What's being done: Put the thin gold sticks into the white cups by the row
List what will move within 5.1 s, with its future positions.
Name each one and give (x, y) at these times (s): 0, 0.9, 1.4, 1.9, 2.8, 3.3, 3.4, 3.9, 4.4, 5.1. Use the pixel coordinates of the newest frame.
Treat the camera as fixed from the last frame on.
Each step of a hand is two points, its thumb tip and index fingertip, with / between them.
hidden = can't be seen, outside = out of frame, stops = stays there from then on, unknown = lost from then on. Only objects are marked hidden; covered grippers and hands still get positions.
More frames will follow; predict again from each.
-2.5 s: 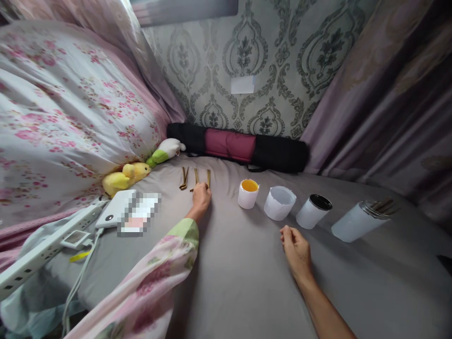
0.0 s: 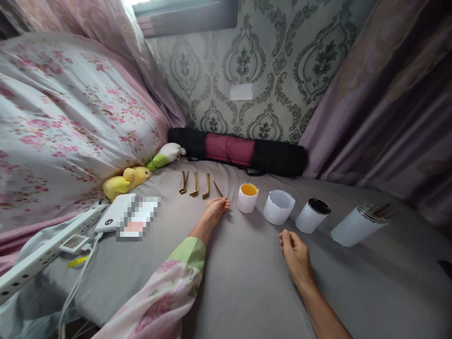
thin gold stick: (219, 191) (226, 200) (230, 201) (229, 199) (255, 197) (268, 199) (271, 202) (275, 216) (283, 223) (289, 234)
left hand: (227, 200)/(228, 199) (237, 211)/(239, 209) (244, 216)/(245, 213) (244, 216)/(245, 213) (249, 225)/(255, 219) (250, 227)/(256, 221) (250, 227)/(256, 222) (253, 231)/(260, 225) (255, 234)/(261, 227) (257, 236)/(262, 230)

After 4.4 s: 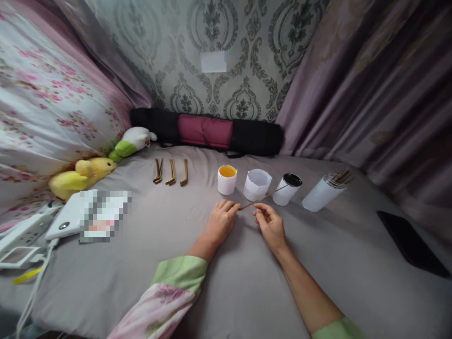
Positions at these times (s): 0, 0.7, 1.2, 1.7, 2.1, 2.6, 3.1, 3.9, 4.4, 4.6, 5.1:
thin gold stick: (261, 199) (266, 208) (268, 208) (270, 208) (271, 207) (270, 207) (263, 207) (269, 207) (292, 202) (305, 197) (333, 172)
left hand: (236, 213)/(242, 206) (238, 214)/(242, 208) (237, 212)/(242, 208) (238, 207)/(240, 206) (243, 207)/(245, 208) (249, 215)/(251, 217) (247, 214)/(248, 217) (245, 213)/(248, 216) (237, 206)/(242, 208) stops
right hand: (257, 210)/(255, 206) (256, 209)/(255, 205) (259, 208)/(255, 207) (263, 207)/(259, 205) (264, 207)/(260, 206) (265, 207)/(261, 208) (289, 197)/(282, 197) (301, 192)/(296, 196) (331, 186)/(324, 190) (348, 177)/(340, 182) (387, 143)/(377, 151)

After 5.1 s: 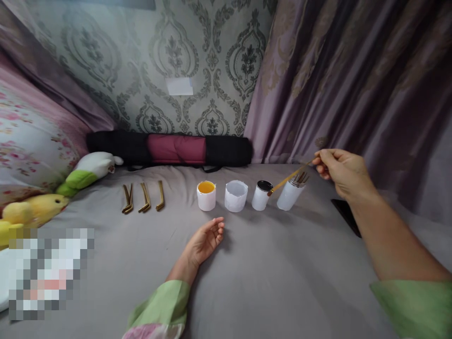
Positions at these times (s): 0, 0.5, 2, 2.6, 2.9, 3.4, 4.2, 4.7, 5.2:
thin gold stick: (291, 175) (292, 165) (275, 172) (272, 176) (270, 177) (268, 179) (267, 179) stops
right hand: (319, 150)/(315, 156) (316, 140)/(312, 145) (281, 155)/(282, 159) (274, 165)/(276, 167) (273, 168)/(274, 169) (269, 172)/(273, 174) (267, 168)/(269, 174) (266, 163)/(267, 170) (267, 160)/(267, 167)

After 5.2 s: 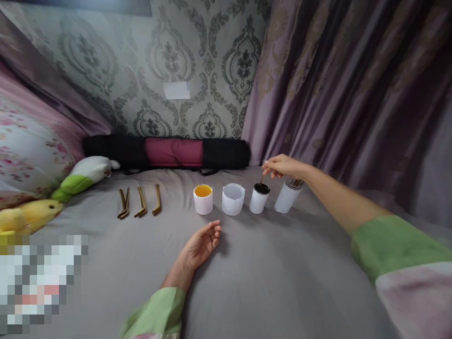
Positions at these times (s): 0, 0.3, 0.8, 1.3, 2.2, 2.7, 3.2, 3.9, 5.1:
left hand: (214, 225)/(218, 222) (214, 225)/(218, 222) (213, 225)/(218, 222) (213, 226)/(217, 223) (214, 226)/(216, 224) (214, 226)/(216, 224) (203, 221)/(203, 217) (174, 211)/(174, 212) (160, 206)/(158, 204)
right hand: (263, 163)/(263, 170) (265, 160)/(264, 166) (289, 145)/(286, 150) (315, 149)/(311, 156) (261, 208)/(262, 217) (238, 213)/(236, 220) stops

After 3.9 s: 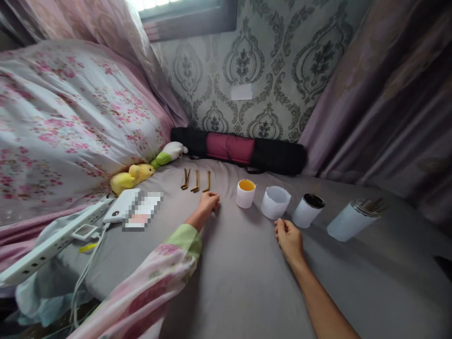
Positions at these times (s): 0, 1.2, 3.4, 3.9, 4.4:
left hand: (219, 196)/(219, 197) (209, 189)/(208, 187) (211, 189)/(209, 187) (209, 184)/(208, 183) unknown

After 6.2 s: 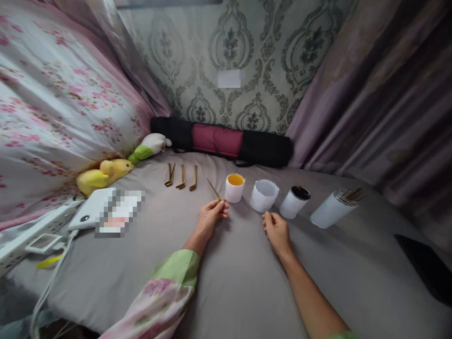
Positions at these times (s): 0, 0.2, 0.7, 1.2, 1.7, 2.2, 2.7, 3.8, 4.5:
thin gold stick: (214, 190) (213, 188) (217, 186) (233, 185) (255, 189) (264, 209) (276, 209) stops
left hand: (225, 201)/(227, 201) (227, 202)/(228, 201) (230, 207)/(231, 204) (237, 214)/(240, 209) (241, 220)/(247, 216) (246, 224)/(252, 220) (247, 224)/(252, 223) (249, 226)/(254, 220) (253, 228)/(258, 224)
right hand: (266, 212)/(262, 218) (267, 212)/(263, 218) (270, 212)/(264, 216) (268, 213)/(262, 217) (262, 216)/(257, 216) (259, 218)/(257, 213) (264, 215)/(259, 215) (269, 213)/(263, 213) (269, 214)/(264, 216)

